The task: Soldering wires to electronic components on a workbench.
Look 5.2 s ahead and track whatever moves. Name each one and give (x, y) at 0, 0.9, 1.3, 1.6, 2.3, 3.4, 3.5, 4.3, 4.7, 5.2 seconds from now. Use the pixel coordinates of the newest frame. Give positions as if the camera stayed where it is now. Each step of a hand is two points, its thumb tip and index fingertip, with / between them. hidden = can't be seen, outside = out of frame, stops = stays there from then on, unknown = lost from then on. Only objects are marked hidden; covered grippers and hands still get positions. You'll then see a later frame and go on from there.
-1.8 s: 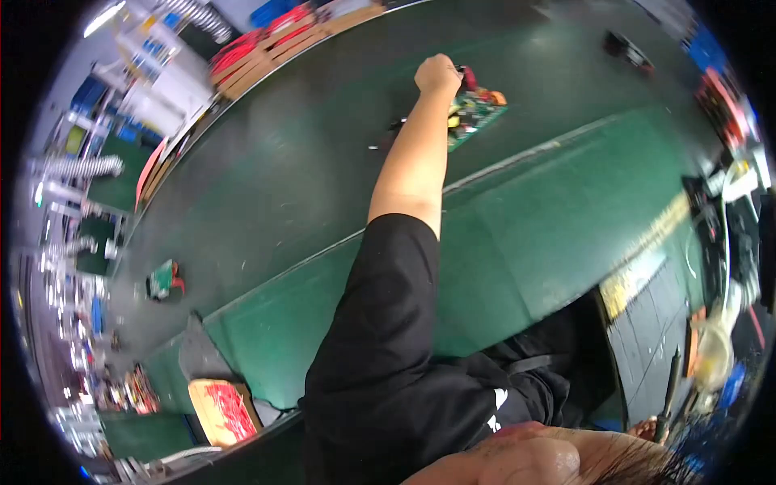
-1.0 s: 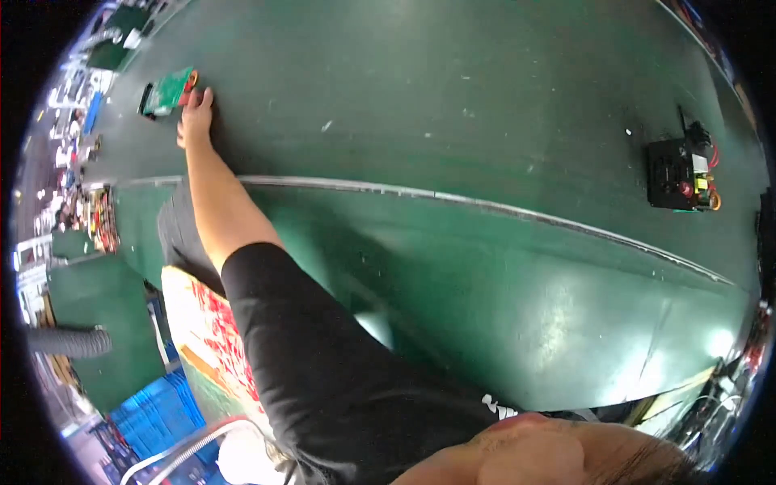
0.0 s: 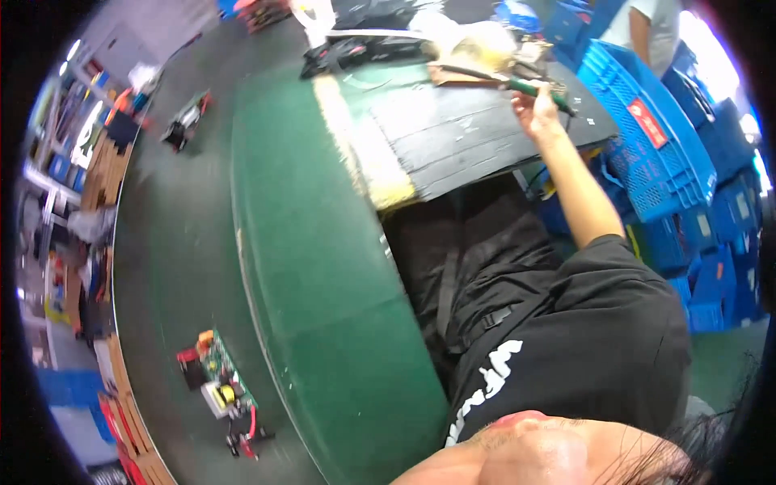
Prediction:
green circuit board with red wires: outside (238, 455) (194, 400) (197, 311) (238, 217) (356, 202) stops
green-handled soldering iron: (509, 84) (512, 129) (511, 119) (510, 128) (523, 127) (514, 120) (516, 119) (524, 115) stops
black vented socket panel: hidden hidden hidden hidden hidden hidden hidden (436, 79) (428, 90) (430, 93)
right hand: (541, 80)/(518, 84) (550, 116)/(543, 119) (551, 113)/(540, 113) (554, 117)/(543, 119) (565, 118)/(555, 120) (558, 119)/(544, 121) (560, 118)/(546, 120) (568, 119)/(553, 116) stops

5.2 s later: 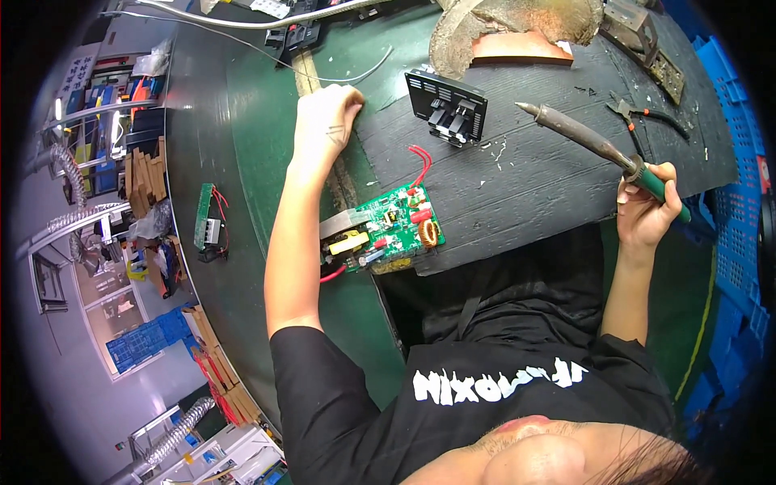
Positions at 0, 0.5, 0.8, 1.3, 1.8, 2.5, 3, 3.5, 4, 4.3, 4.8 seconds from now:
green-handled soldering iron: (606, 150) (615, 134) (619, 132) (605, 163) (571, 171) (565, 165) (564, 166) (562, 167) (560, 167) (568, 162) (565, 161)
silver solder wire: (315, 78) (315, 83) (278, 149) (309, 212) (334, 177) (335, 172) (335, 174) (334, 176) (316, 182) (323, 180) (334, 176)
left hand: (358, 106)/(354, 97) (345, 92)/(345, 79) (334, 130)/(338, 115) (413, 216)/(409, 202) (429, 191)/(428, 176) (425, 187)/(425, 174) (425, 184)/(422, 172) (422, 185)/(420, 173) (405, 188)/(402, 175) (414, 186)/(411, 173) (420, 180)/(419, 168)
right hand: (672, 184)/(652, 170) (678, 167)/(654, 149) (676, 163)/(656, 153) (674, 176)/(654, 185) (647, 176)/(626, 175) (644, 167)/(622, 169) (642, 168)/(618, 170) unknown

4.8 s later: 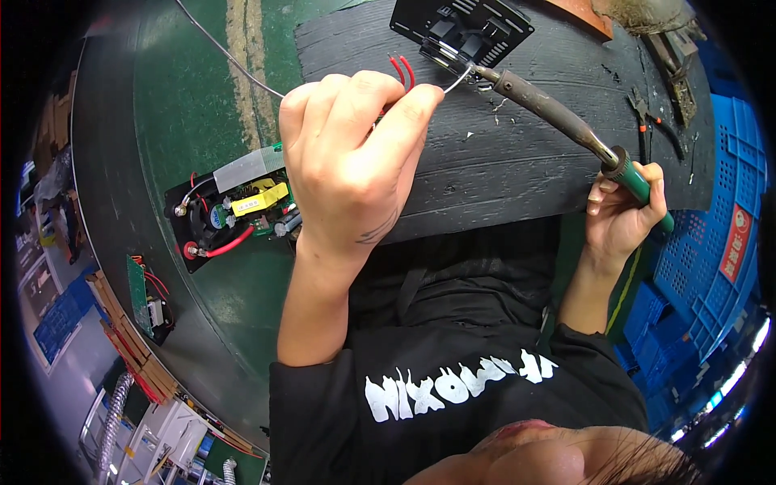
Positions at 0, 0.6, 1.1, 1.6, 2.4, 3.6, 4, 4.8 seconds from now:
green circuit board with red wires: (150, 299) (150, 299) (150, 299) (178, 289) (210, 318) (242, 331) stops
green-handled soldering iron: (582, 135) (583, 135) (587, 101) (579, 79) (572, 94) (571, 100) (568, 102) (562, 113)
silver solder wire: (276, 93) (279, 92) (189, 1) stops
left hand: (415, 113)/(428, 98) (415, 114)/(428, 99) (213, 136)/(210, 109) (185, 303)/(148, 275) (223, 310)/(190, 339) (416, 83)/(414, 62) (417, 66)/(422, 47) (442, 64)/(450, 51)
right hand: (662, 182)/(640, 172) (661, 182)/(638, 173) (657, 151)/(636, 144) (635, 125)/(619, 123) (631, 132)/(615, 130) (642, 146)/(622, 136) (644, 145)/(622, 135) (645, 158)/(622, 142)

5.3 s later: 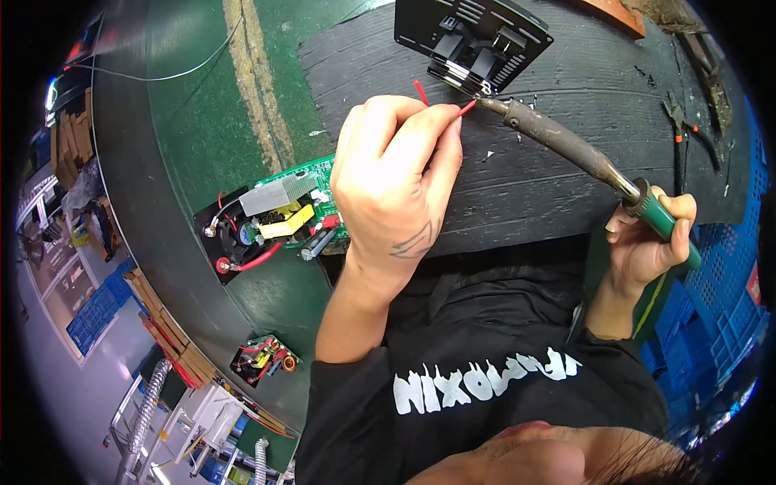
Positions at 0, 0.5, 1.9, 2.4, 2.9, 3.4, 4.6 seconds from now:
green-handled soldering iron: (594, 162) (598, 161) (604, 156) (596, 154) (604, 154) stops

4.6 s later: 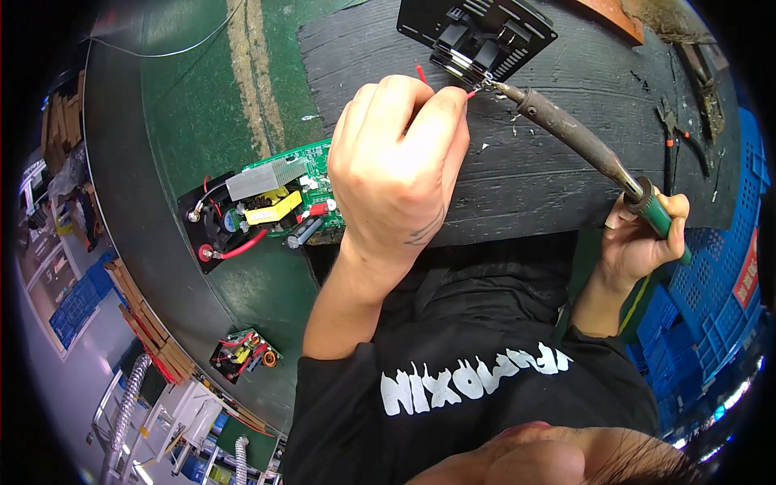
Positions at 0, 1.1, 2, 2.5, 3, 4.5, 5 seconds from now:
black vented socket panel: (474, 34) (474, 34) (474, 34) (474, 34) (466, 25) (460, 39) (457, 43)
left hand: (452, 110)/(452, 97) (436, 86)/(430, 72) (416, 126)/(421, 99) (428, 118)/(429, 99) (438, 112)/(439, 108) (452, 124)/(460, 119) (453, 124)/(460, 119)

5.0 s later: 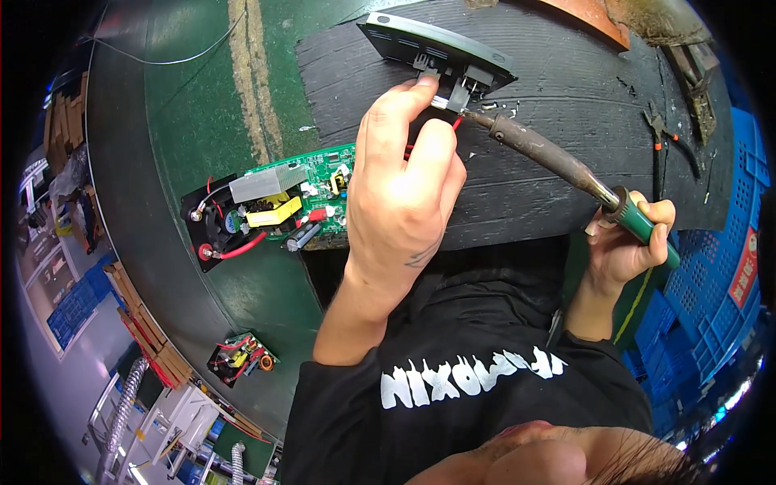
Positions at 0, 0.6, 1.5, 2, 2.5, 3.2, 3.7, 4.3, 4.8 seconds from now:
green circuit board with red wires: (285, 205) (285, 205) (285, 205) (285, 205) (285, 205) (285, 205) (285, 205) (263, 220) (209, 197)
green-handled soldering iron: (572, 170) (573, 170) (574, 170) (572, 169) (587, 175) (595, 166) (598, 167) (612, 154) (610, 145)
black vented socket panel: (439, 61) (439, 61) (438, 60) (438, 60) (432, 62) (431, 62) (436, 61) (433, 49) (176, 106)
right hand: (669, 228)/(644, 209) (666, 228)/(644, 208) (666, 227)/(645, 208) (666, 226)/(644, 208) (674, 231)/(649, 217) (677, 230)/(653, 211) (676, 232)/(654, 214) (675, 220)/(654, 203) (674, 211)/(654, 195)

